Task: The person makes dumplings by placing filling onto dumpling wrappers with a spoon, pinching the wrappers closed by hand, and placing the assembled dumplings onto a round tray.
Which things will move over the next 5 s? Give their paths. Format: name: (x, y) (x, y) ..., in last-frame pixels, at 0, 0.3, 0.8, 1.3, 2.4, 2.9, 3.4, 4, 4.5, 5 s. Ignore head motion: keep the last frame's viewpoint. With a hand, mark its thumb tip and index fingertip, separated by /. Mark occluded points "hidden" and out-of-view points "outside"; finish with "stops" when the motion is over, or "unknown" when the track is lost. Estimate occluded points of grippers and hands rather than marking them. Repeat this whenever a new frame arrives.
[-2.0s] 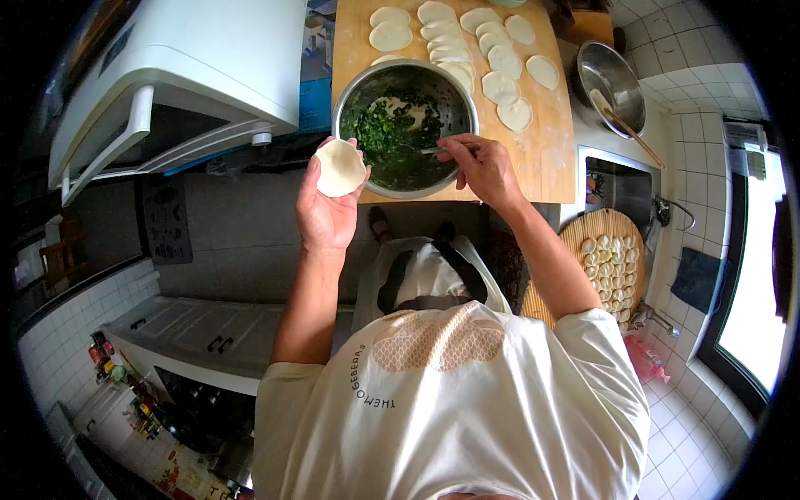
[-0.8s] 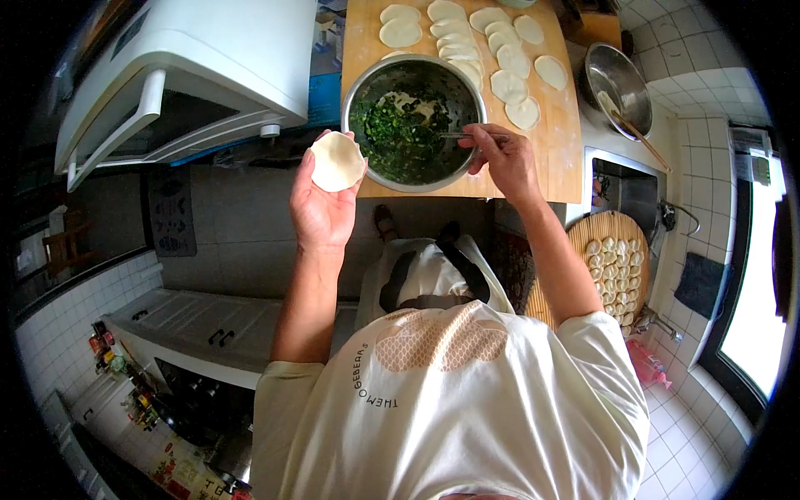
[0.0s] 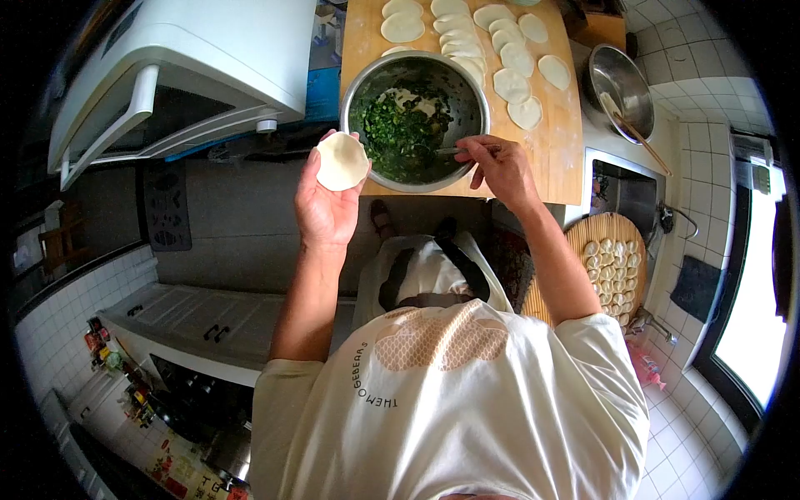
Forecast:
metal spoon: (448, 151) (452, 148) (474, 127) (443, 144) (447, 151) (468, 125) (440, 154) (439, 188) stops
round dumpling wrapper: (341, 161) (334, 160) (374, 136) (399, 125) (410, 126) (403, 130) (402, 153) (406, 163) stops
left hand: (310, 152)/(337, 134) (302, 151)/(328, 131) (330, 117)/(373, 107) (353, 105)/(398, 96) (365, 104)/(415, 100) (357, 109)/(405, 104) (362, 124)/(407, 123) (375, 125)/(420, 136) (382, 126)/(424, 139) (385, 124)/(427, 136)
right hand: (470, 145)/(462, 145) (478, 140)/(464, 144) (512, 127)/(486, 126) (476, 175)/(466, 162) (482, 183)/(472, 168) (511, 171)/(499, 157) (451, 188)/(443, 159) (437, 166)/(435, 144) (444, 158)/(438, 145) (436, 167)/(433, 158)

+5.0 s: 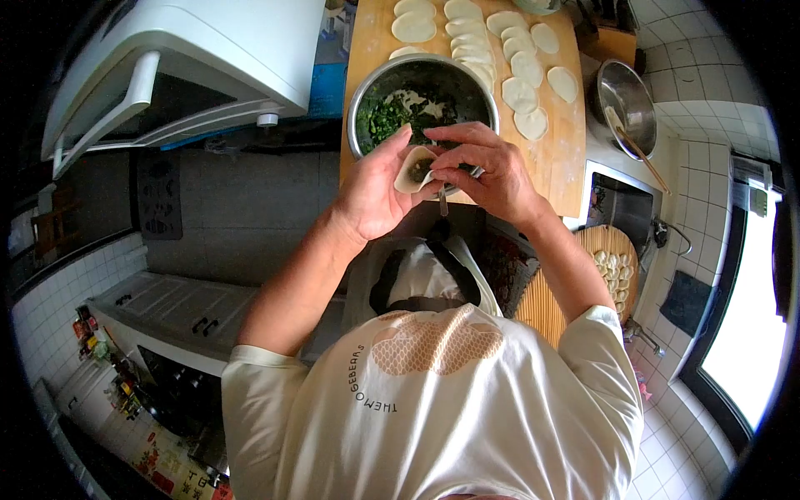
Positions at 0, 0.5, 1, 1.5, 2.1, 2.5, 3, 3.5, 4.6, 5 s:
round dumpling wrapper: (416, 169) (422, 158) (442, 149) (448, 139) (463, 154) (483, 207) (503, 215) (524, 164) (545, 197) (575, 227)
left hand: (395, 128)/(436, 143) (428, 154)/(444, 144) (448, 160)/(448, 133) (456, 144)/(465, 127) (468, 109)/(476, 136) (480, 158)/(477, 180) (512, 165)/(503, 194) (504, 105)/(530, 120) (548, 153)/(566, 194) (582, 187)/(580, 219)
right hand: (443, 176)/(442, 167) (447, 151)/(446, 140) (452, 209)/(431, 103) (464, 144)/(444, 97) (472, 121)/(427, 91) (496, 172)/(453, 141) (523, 184)/(480, 137) (505, 178)/(540, 127) (542, 218)/(552, 204) (571, 248)/(581, 237)

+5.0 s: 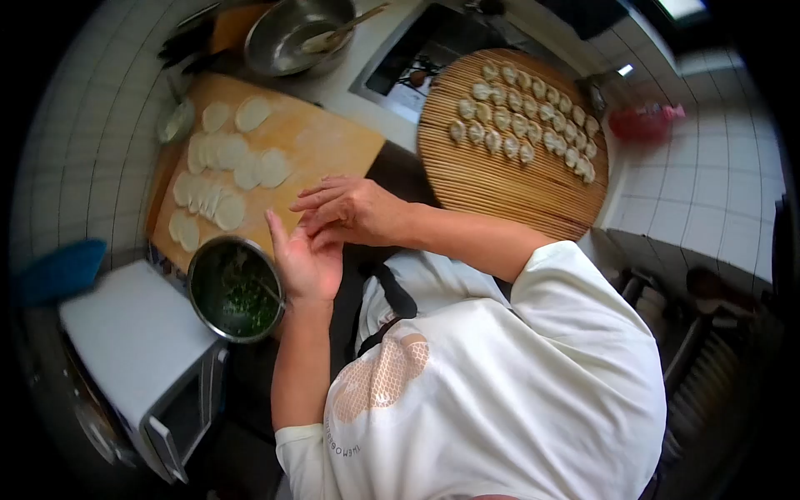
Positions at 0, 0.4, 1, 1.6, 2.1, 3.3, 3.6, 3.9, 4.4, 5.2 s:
metal spoon: (266, 291) (266, 291) (266, 291) (266, 291) (266, 291) (266, 291) (266, 291) (266, 291) (251, 292) (245, 269)
round dumpling wrapper: (309, 224) (475, 154) (547, 159) (457, 126) (589, 177) hidden hidden hidden hidden hidden
round dumpling wrapper: (252, 114) (252, 114) (252, 114) (252, 114) (252, 114) (252, 114) (243, 113) (179, 256) (211, 336) (230, 332)
left hand: (266, 213)/(324, 194) (373, 167)/(411, 167) (357, 212)/(377, 202) (288, 273)/(305, 251) (321, 235)/(338, 221) (272, 281)/(282, 263) (237, 318)/(243, 298) (160, 311)/(166, 281) (192, 349)/(191, 327) (210, 348)/(209, 326)
right hand: (323, 241)/(314, 228) (485, 153)/(479, 146) (546, 152)/(550, 153) (456, 121)/(457, 115) (589, 176)/(594, 177) (241, 103)/(239, 90) (230, 103)/(231, 99) (147, 245)/(153, 239) (266, 295)/(253, 303) (245, 270)/(244, 265)

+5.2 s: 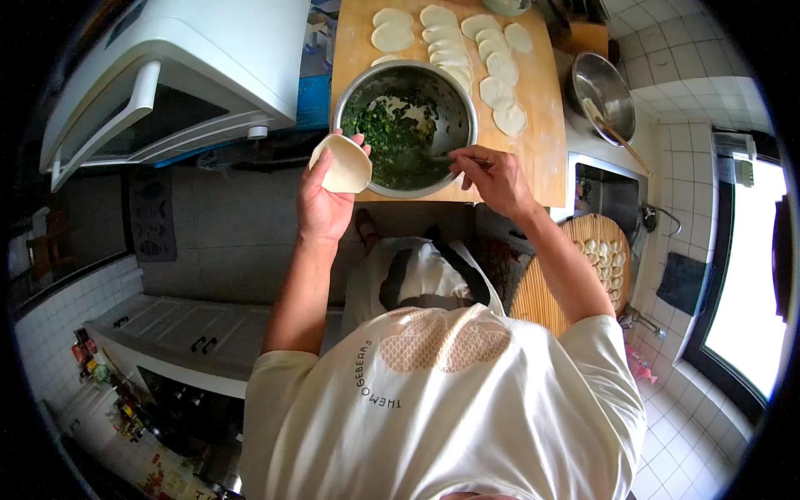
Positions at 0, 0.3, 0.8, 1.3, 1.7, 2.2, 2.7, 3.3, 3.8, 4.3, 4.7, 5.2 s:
metal spoon: (445, 156) (387, 136) (428, 169) (442, 138) (439, 134) (455, 148) (452, 161) (448, 166) (440, 152) (458, 143) (458, 144) (468, 150)
round dumpling wrapper: (341, 164) (340, 166) (341, 166) (342, 167) (343, 169) (344, 170) (345, 171) (340, 176) (387, 145) (385, 141) (374, 145) (362, 144)
left hand: (325, 151)/(341, 133) (321, 153)/(338, 135) (322, 153)/(339, 134) (322, 155)/(339, 136) (324, 156)/(341, 136) (327, 158)/(343, 138) (327, 159)/(342, 140) (311, 161)/(334, 141) (345, 125)/(388, 113) (343, 122)/(383, 108) (329, 127)/(374, 114) (316, 128)/(362, 115)
right hand: (460, 163)/(454, 156) (424, 155)/(404, 141) (461, 175)/(441, 167) (486, 147)/(462, 138) (466, 146)/(453, 135) (478, 154)/(469, 147) (478, 158)/(466, 162) (483, 163)/(466, 162) (483, 175)/(464, 163) (502, 181)/(487, 162) (472, 157)/(469, 148) (498, 149)/(483, 149)

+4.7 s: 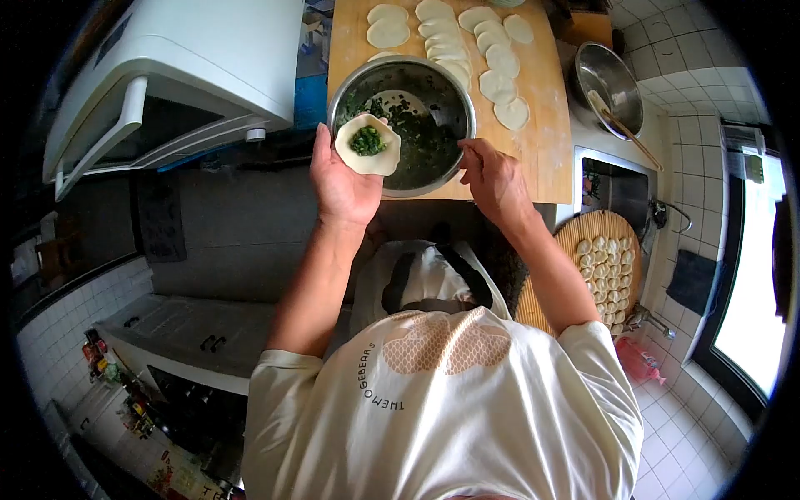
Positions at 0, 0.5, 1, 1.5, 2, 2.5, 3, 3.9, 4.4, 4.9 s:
metal spoon: (455, 141) (466, 148) (444, 147) (436, 153) (452, 148) (472, 163) stops
round dumpling wrapper: (368, 145) (354, 144) (375, 141) (378, 141) (374, 146) (391, 166) (393, 170) (390, 167) (393, 164) (406, 149)
left hand: (320, 130)/(365, 115) (307, 132)/(352, 116) (326, 122)/(372, 104) (330, 121)/(375, 107) (322, 126)/(373, 114) (337, 138)/(389, 131) (344, 141)/(397, 137) (344, 139)/(396, 135) (358, 137)/(403, 133) (418, 164)/(419, 127)
right hand: (468, 154)/(466, 145) (496, 145)/(482, 146) (492, 178)/(476, 161) (476, 188)/(461, 170) (470, 163)/(466, 149) (433, 174)/(424, 158) (428, 165)/(428, 149) (428, 162)/(420, 142) (426, 154)/(427, 140) (416, 204)/(395, 105)

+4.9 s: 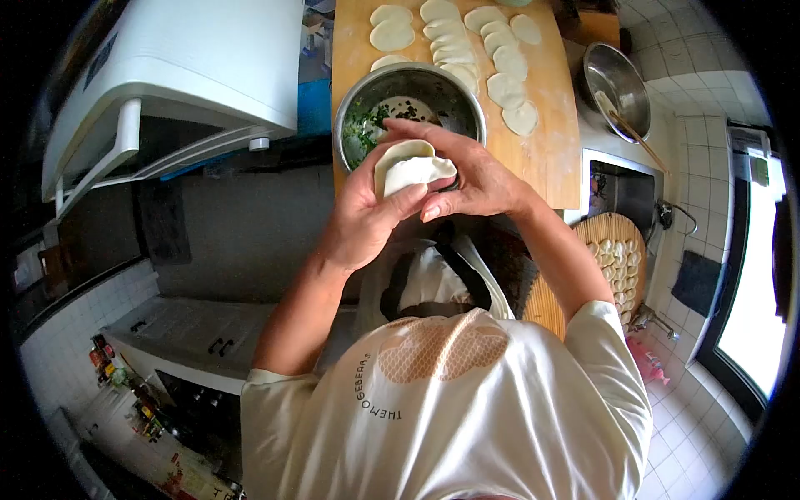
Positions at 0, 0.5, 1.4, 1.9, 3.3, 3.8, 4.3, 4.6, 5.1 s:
round dumpling wrapper: (411, 169) (411, 185) (446, 188) (448, 162) (464, 200) (430, 140) (419, 166) hidden hidden
left hand: (423, 185)/(424, 145) (423, 200)/(424, 150) (448, 196)/(443, 167) (438, 168)/(452, 146) (458, 146)/(460, 159) (372, 123)/(436, 110) (339, 122)/(417, 105) (351, 117)/(421, 108) (354, 116)/(437, 124)
right hand: (422, 227)/(398, 122) (439, 168)/(402, 126) (455, 207)/(425, 117) (460, 177)/(429, 107) (470, 162)/(429, 136) (426, 182)/(458, 78) (417, 181)/(416, 146) (422, 166)/(420, 156) (421, 180)/(407, 161)

